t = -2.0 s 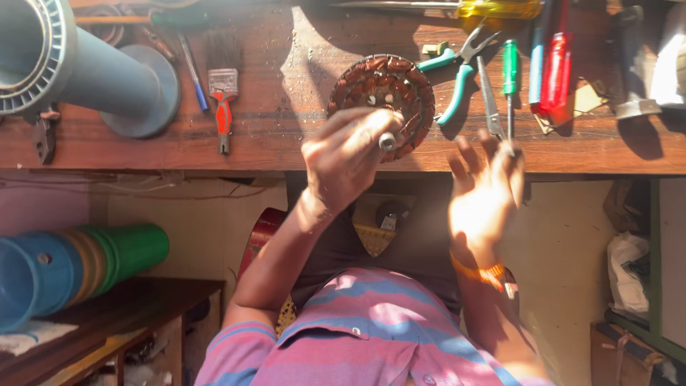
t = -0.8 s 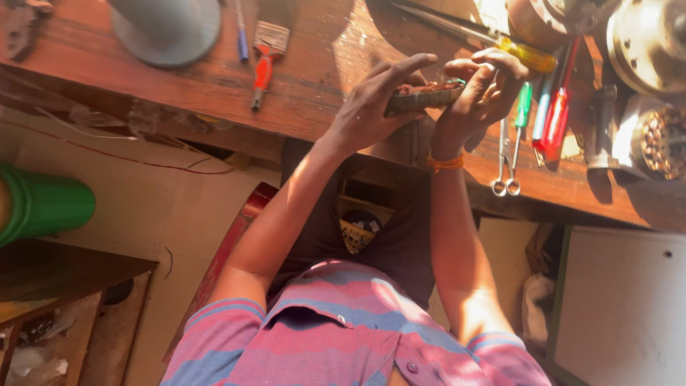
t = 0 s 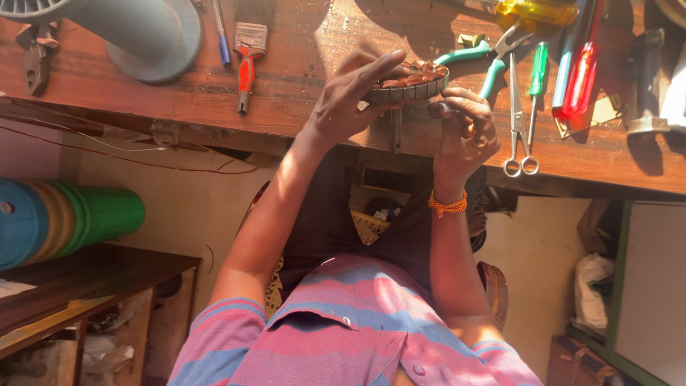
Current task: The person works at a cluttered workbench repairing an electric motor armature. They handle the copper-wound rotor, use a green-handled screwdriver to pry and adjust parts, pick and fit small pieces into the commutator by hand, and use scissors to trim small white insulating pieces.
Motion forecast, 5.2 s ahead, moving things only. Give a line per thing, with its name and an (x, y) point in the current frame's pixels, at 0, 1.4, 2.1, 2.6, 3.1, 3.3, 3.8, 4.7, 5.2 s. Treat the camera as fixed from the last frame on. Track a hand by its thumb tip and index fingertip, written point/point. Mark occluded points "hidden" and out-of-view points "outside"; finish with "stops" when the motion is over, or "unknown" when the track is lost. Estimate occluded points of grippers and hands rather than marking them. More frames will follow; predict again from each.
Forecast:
copper-wound rotor with shaft: (405, 86) (409, 69) (411, 60) (422, 67) (426, 63) (426, 57) (430, 58) (431, 48) (425, 59)
small white insulating wedge: hidden hidden hidden hidden hidden hidden (466, 69) (450, 50) (443, 65)
left hand: (402, 108)/(404, 49) (414, 92)/(387, 8) (422, 79)/outside (439, 86)/(454, 14) (440, 82)/(446, 31) (439, 74)/(441, 36) (447, 74)/(443, 41) (451, 67)/(449, 30) (435, 73)/(438, 41)
right hand: (444, 103)/(450, 101) (423, 102)/(425, 91) (433, 92)/(436, 88) (441, 89)/(445, 86) (445, 88)/(449, 85) (443, 83)/(448, 81) (466, 67)/(480, 63) (454, 58)/(463, 43) (447, 67)/(457, 61)

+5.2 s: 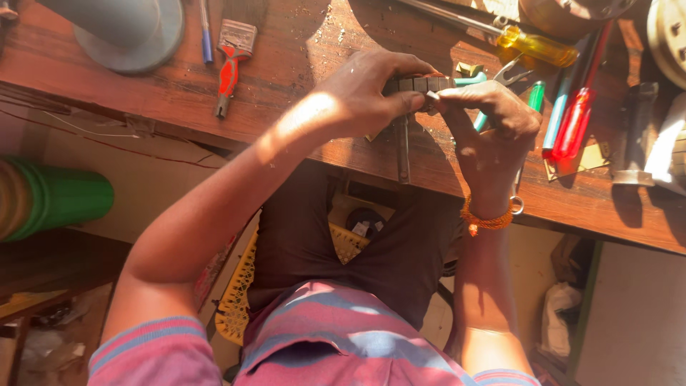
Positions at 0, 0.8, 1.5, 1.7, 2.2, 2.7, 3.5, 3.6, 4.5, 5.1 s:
copper-wound rotor with shaft: (416, 86) (431, 95) (398, 141) (399, 139) (406, 133) (408, 131) (408, 121) (411, 118) (416, 132) (411, 132)
green-handled screwdriver: (536, 99) (536, 99) (536, 99) (536, 99) (536, 99) (536, 99) (536, 99) (536, 99) (604, 111) (526, 176)
small white insulating wedge: (433, 95) (416, 130) (403, 158) (400, 161) hidden hidden hidden hidden hidden hidden
left hand: (424, 102)/(431, 69) (427, 112)/(435, 74) (399, 170)/(411, 112) (400, 168)/(403, 122) (415, 156)/(407, 126) (409, 156)/(413, 130) (408, 147)/(413, 131) (408, 145)/(413, 125) (412, 166)/(428, 126) (415, 165)/(427, 133)
right hand: (437, 98)/(447, 93) (433, 108)/(430, 107) (403, 158)/(426, 129) (398, 164)/(423, 134) (425, 151)/(439, 127) (448, 166)/(448, 122) (441, 145)/(446, 111) (447, 148)/(448, 117) (583, 120)/(623, 96) (518, 176)/(604, 169)

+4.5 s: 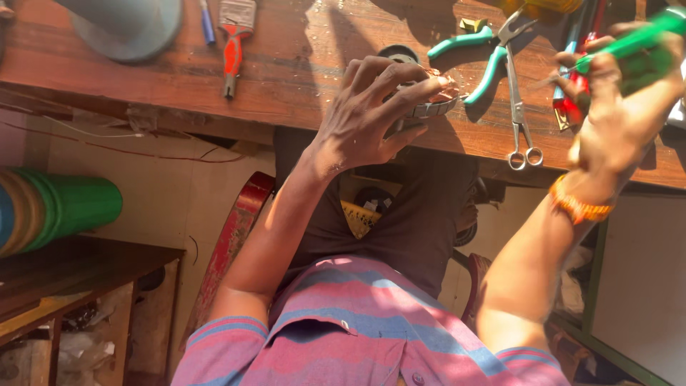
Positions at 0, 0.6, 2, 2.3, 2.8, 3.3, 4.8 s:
green-handled screwdriver: (611, 51) (538, 123) (518, 164) (491, 166) (494, 164) (529, 133) (499, 161)
left hand: (420, 130)/(435, 85) (423, 129)/(434, 93) (426, 128)/(446, 90) (428, 127)/(444, 89) (408, 125)/(424, 73) (429, 123)/(439, 88) (432, 127)/(444, 93)
right hand: (588, 65)/(627, 36) (530, 125)/(614, 110) (464, 133)/(493, 139) (446, 134)/(469, 137) (450, 135)/(470, 138) (469, 117)/(489, 113) (453, 134)/(470, 137)

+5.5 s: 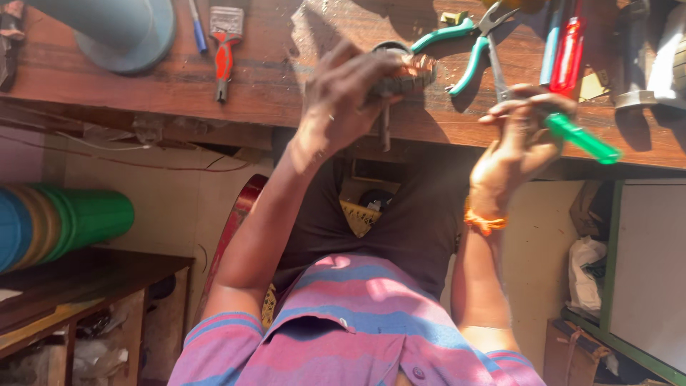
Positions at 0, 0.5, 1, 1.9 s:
green-handled screwdriver: (562, 128) (554, 126) (493, 130) (504, 128)
left hand: (396, 99)/(402, 61) (408, 98)/(414, 59) (411, 98)/(422, 59) (414, 102)/(423, 26)
right hand: (523, 102)/(538, 100) (511, 109)/(524, 107) (445, 105)/(460, 105) (456, 101)/(471, 97)

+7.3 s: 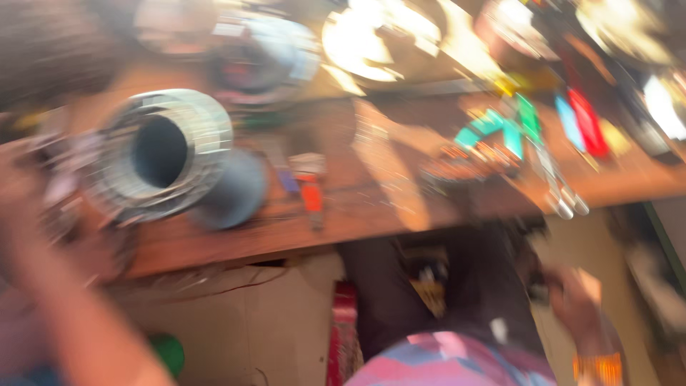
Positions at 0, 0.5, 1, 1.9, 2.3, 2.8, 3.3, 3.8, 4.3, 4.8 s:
steel scissors: (555, 180) (546, 173) (581, 225) (483, 303) (487, 305) (495, 307) (492, 285) (488, 300) (491, 301) (626, 201)
small white insulating paper piece: hidden hidden (458, 278) (465, 266) (467, 265) (467, 261) (459, 252) (477, 263) (481, 266) (473, 250)
left hand: (55, 138)/(36, 118) (207, 305)/(190, 296) (447, 280)/(452, 269) (462, 263)/(460, 260) (464, 263)/(463, 259) (463, 256)/(462, 255) (454, 252)/(451, 238) (474, 262)/(470, 255) (477, 263)/(474, 258) (468, 256)/(466, 247)
right hand: (549, 263)/(542, 256) (562, 203)/(576, 189) (556, 259)/(555, 238) (501, 359)/(470, 322) (503, 361)/(474, 326) (509, 355)/(489, 335) (505, 345)/(474, 309) (499, 362)/(467, 320) (502, 361)/(479, 329) (603, 262)/(594, 226)

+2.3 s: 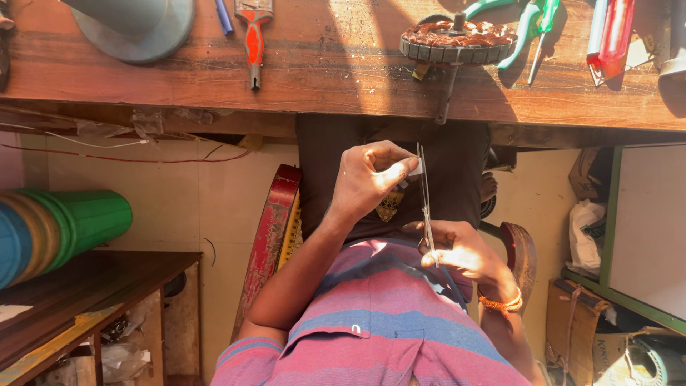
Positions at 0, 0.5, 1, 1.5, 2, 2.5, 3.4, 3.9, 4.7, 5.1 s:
steel scissors: (427, 214) (434, 218) (437, 196) (427, 207) (430, 211) (605, 131) (576, 39) stops
small white insulating paper piece: (416, 167) (417, 163) (411, 150) (425, 164) (429, 169) (427, 153) (429, 157) (431, 174) (421, 160) (417, 152)
left hand: (413, 165)/(414, 161) (414, 156)/(415, 157) (406, 150)/(407, 134) (422, 163)/(421, 155) (425, 164)/(424, 160) (420, 158)/(421, 148) (420, 165)/(422, 148) (423, 180)/(423, 175) (400, 155)/(398, 149) (411, 158)/(411, 146)
right hand: (423, 263)/(407, 230) (431, 260)/(420, 241) (429, 251)/(412, 215) (418, 262)/(401, 223) (422, 263)/(411, 234) (552, 191)/(560, 153) (432, 164)/(439, 152) (433, 176)/(436, 173) (404, 154)/(400, 150) (413, 158)/(413, 145)

